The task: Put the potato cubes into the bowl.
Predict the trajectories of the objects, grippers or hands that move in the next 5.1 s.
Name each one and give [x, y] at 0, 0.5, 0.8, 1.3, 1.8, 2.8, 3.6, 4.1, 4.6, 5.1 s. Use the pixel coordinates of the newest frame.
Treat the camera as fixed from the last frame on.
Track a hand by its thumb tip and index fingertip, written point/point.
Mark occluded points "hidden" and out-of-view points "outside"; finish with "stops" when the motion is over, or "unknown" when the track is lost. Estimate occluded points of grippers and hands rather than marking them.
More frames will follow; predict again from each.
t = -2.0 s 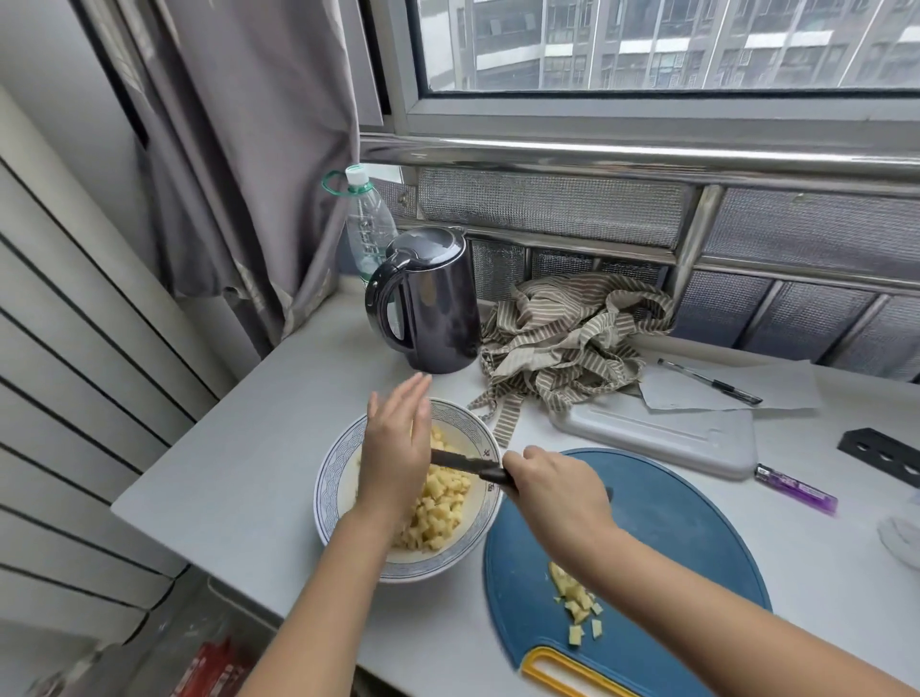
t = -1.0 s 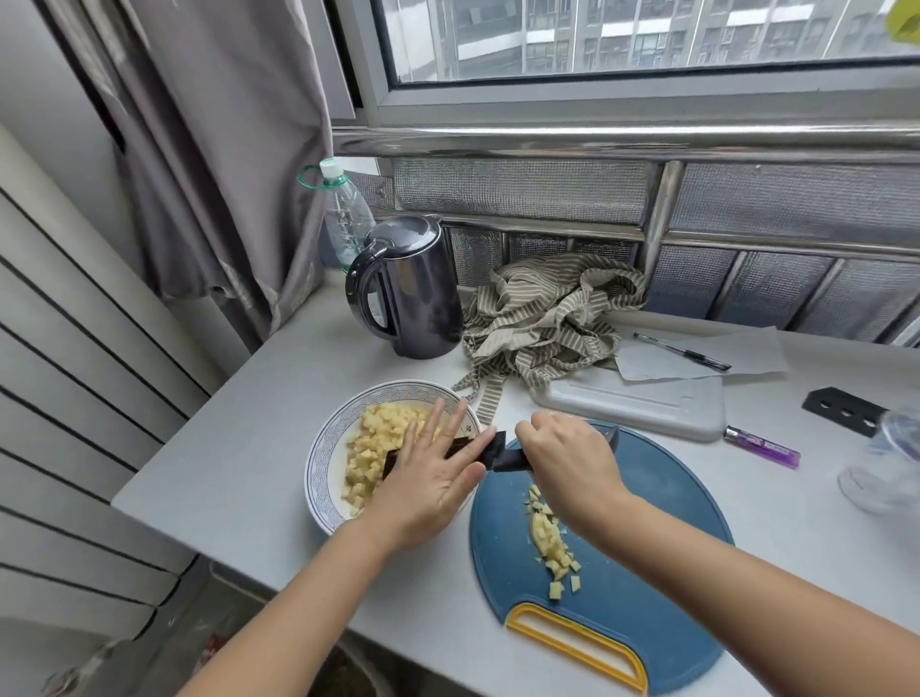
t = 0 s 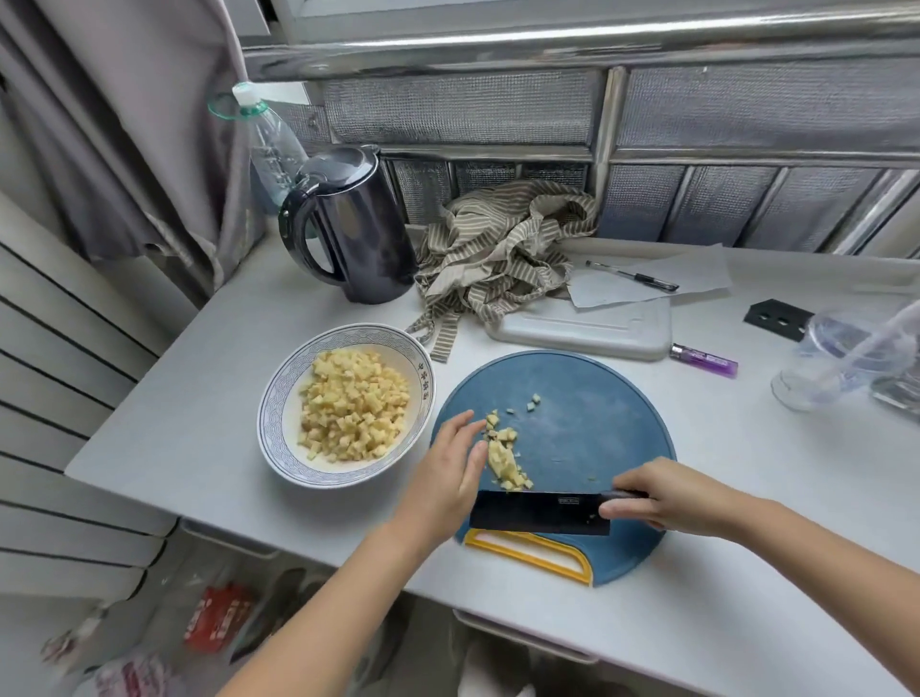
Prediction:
black kitchen knife: [582, 513] [572, 439] [614, 447] [634, 489] [609, 487] [505, 468] [439, 387] [363, 393] [389, 373] [431, 366]
small pile of potato cubes: [505, 457] [503, 412] [516, 421] [516, 421] [516, 421] [490, 417] [396, 325] [308, 337] [341, 383] [341, 383]
left hand: [481, 440]/[484, 416] [467, 442]/[451, 414] [480, 420]/[459, 392] [495, 401]/[481, 373] [498, 403]/[484, 374] [494, 398]/[480, 378] [408, 307]/[409, 287] [331, 315]/[328, 319] [311, 321]/[318, 328] [343, 366]/[345, 339]
right hand: [597, 511]/[647, 512] [584, 439]/[627, 452] [629, 444]/[650, 491] [646, 493]/[655, 524] [608, 487]/[630, 510] [504, 493]/[529, 515] [418, 390]/[456, 399] [348, 400]/[379, 402] [390, 378]/[419, 391] [435, 373]/[457, 390]

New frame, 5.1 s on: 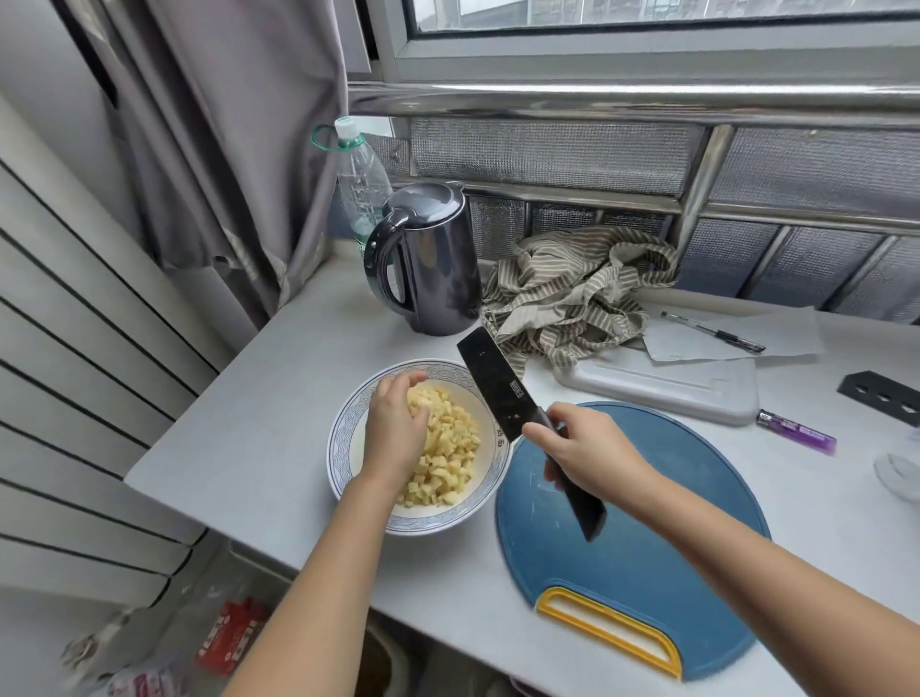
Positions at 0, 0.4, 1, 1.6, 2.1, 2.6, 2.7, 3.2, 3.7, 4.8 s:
black kitchen knife: [522, 418] [689, 461] [743, 606] [671, 627] [643, 628] [601, 478] [611, 460] [672, 477] [667, 485] [648, 467]
single small potato cube: [585, 487] [585, 487] [591, 507] hidden hidden hidden hidden hidden hidden hidden
left hand: [421, 405]/[425, 377] [516, 416]/[517, 389] [595, 513]/[595, 498] [616, 541]/[616, 533] [608, 545]/[609, 535] [524, 417]/[524, 408] [473, 417]/[473, 405] [589, 540]/[605, 525] [466, 385]/[499, 388] [367, 347]/[427, 364]
right hand: [527, 426]/[548, 446] [724, 477]/[734, 488] [768, 616]/[783, 670] [667, 676]/[706, 683] [658, 629]/[681, 671] [624, 482]/[665, 522] [625, 457]/[663, 496] [687, 473]/[724, 518] [682, 486]/[705, 524] [420, 393]/[424, 389]

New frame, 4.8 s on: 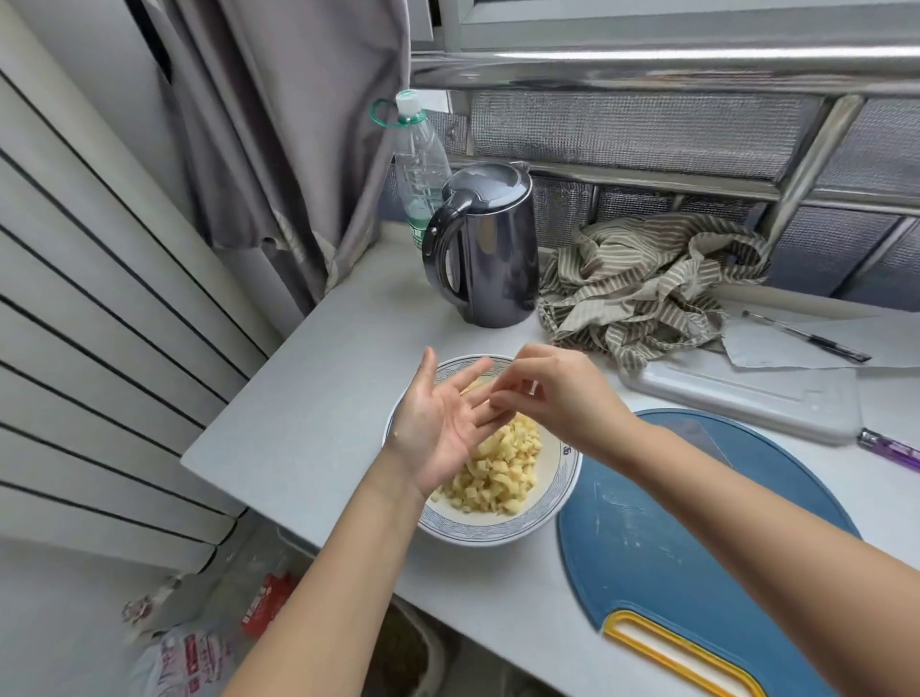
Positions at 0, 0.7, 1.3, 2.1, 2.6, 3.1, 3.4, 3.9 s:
left hand: [437, 346]/[496, 365] [451, 361]/[440, 343] [457, 370]/[478, 361] [446, 383]/[419, 354] [439, 382]/[416, 369] [452, 373]/[427, 352] [481, 413]/[486, 371] [680, 533]/[669, 485]
right hand: [491, 397]/[496, 394] [510, 386]/[514, 385] [456, 392]/[448, 385] [517, 402]/[494, 400] [425, 437]/[423, 428] [515, 426]/[509, 427] [562, 428]/[556, 423] [778, 519]/[807, 507]

